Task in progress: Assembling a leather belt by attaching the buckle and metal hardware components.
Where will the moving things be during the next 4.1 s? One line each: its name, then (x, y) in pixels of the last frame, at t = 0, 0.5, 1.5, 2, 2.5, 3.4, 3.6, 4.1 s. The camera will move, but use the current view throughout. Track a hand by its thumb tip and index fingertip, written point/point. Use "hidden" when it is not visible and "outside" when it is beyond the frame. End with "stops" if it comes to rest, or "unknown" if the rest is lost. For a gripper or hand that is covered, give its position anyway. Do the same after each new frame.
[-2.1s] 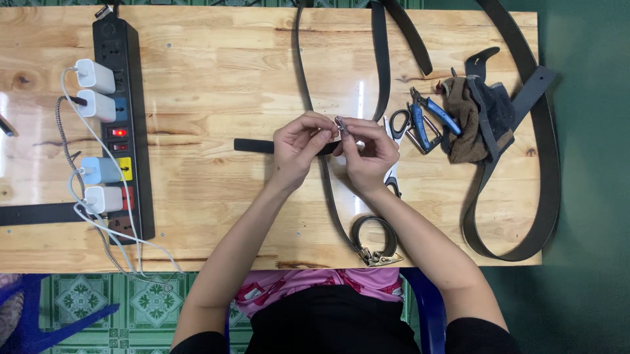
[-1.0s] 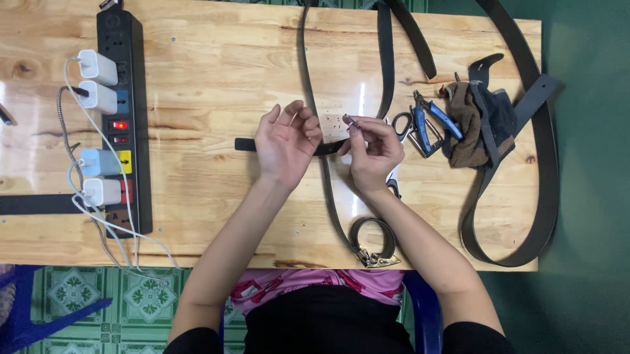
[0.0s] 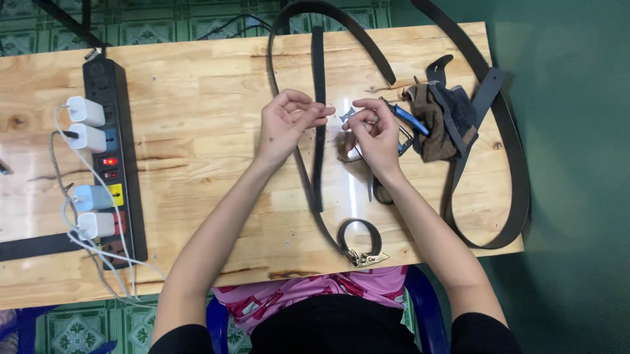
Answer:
small silver H-shaped metal buckle piece: (348, 116) (340, 121) (340, 124) stops
left hand: (316, 109)/(307, 98) (335, 122)/(328, 119) (332, 119)/(333, 116) (334, 121)/(331, 114) stops
right hand: (350, 122)/(354, 105) (336, 126)/(335, 117) (335, 125)/(337, 115) (337, 125)/(339, 123) (338, 125)/(338, 123) (337, 127)/(334, 125) stops

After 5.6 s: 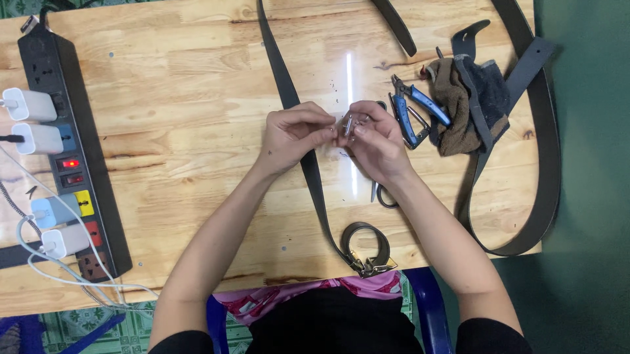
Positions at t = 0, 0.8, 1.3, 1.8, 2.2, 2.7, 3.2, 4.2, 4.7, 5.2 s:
small silver H-shaped metal buckle piece: (349, 125) (345, 133) (342, 135) (338, 138) (338, 139) (340, 140) (340, 147) (341, 136) stops
left hand: (337, 136)/(334, 121) (329, 134)/(329, 124) (334, 140)/(335, 128) (331, 142)/(331, 133) (333, 144)/(331, 133) (334, 147)/(331, 137) (334, 150)/(331, 141) (336, 140)/(335, 128) stops
right hand: (356, 132)/(351, 109) (354, 137)/(349, 115) (348, 139)/(345, 118) (343, 140)/(341, 118) (344, 140)/(342, 115) (345, 139)/(345, 111) (345, 143)/(341, 114) (349, 134)/(347, 106) stops

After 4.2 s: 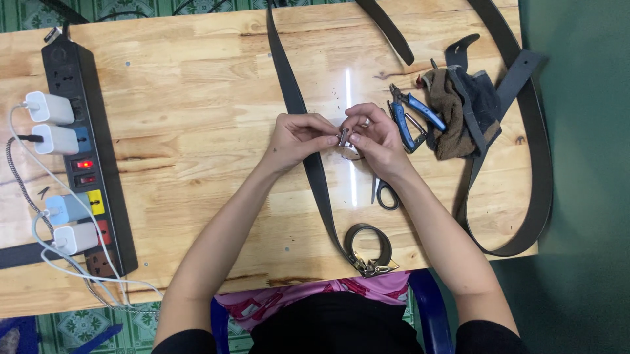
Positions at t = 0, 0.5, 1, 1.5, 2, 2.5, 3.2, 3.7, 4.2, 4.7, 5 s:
small silver H-shaped metal buckle piece: (344, 138) (343, 137) (344, 137) (343, 133) (342, 132) (342, 133) (251, 125) (194, 119) (184, 121) stops
left hand: (339, 141)/(338, 130) (338, 141)/(338, 131) (339, 142)/(339, 132) (340, 138)/(342, 129) (342, 137)/(343, 125) (343, 139)/(343, 129) (251, 119)/(253, 115) (184, 111)/(190, 105) (172, 118)/(179, 117) (153, 115)/(181, 114) (153, 120)/(180, 119)
right hand: (351, 136)/(349, 110) (349, 136)/(347, 110) (349, 135)/(347, 112) (348, 136)/(344, 113) (348, 137)/(344, 113) (348, 137)/(343, 114) (359, 122)/(341, 116) (360, 122)/(338, 119) (352, 127)/(333, 127) stops

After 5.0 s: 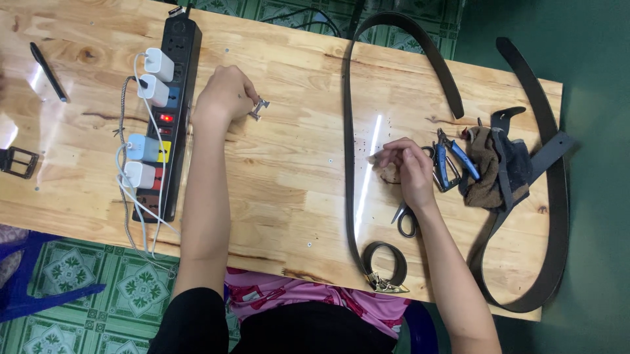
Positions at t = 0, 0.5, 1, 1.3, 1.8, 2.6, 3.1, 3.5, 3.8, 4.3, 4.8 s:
small silver H-shaped metal buckle piece: (259, 108) (257, 108) (259, 108) (258, 107) (256, 106) (256, 106) (246, 107) stops
left hand: (238, 98)/(259, 104) (231, 94)/(248, 104) (258, 126)/(251, 96) (252, 123)/(251, 97) (238, 119)/(246, 93) (248, 119)/(257, 96) (231, 114)/(247, 96) (225, 107)/(246, 94) (215, 102)/(244, 91) (208, 91)/(238, 93) (222, 94)/(242, 95)

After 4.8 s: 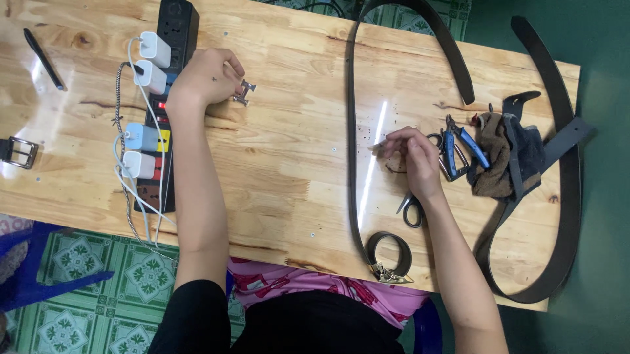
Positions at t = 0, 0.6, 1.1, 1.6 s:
black leather belt with gold buckle: (350, 101) (350, 101) (351, 103) (332, 108)
left hand: (220, 80)/(241, 82) (248, 75)/(277, 59) (361, 156)/(378, 136) (328, 133)/(327, 105)
right hand: (408, 140)/(388, 139) (430, 144)/(411, 150) (428, 156)/(431, 159) (421, 157)/(425, 158)

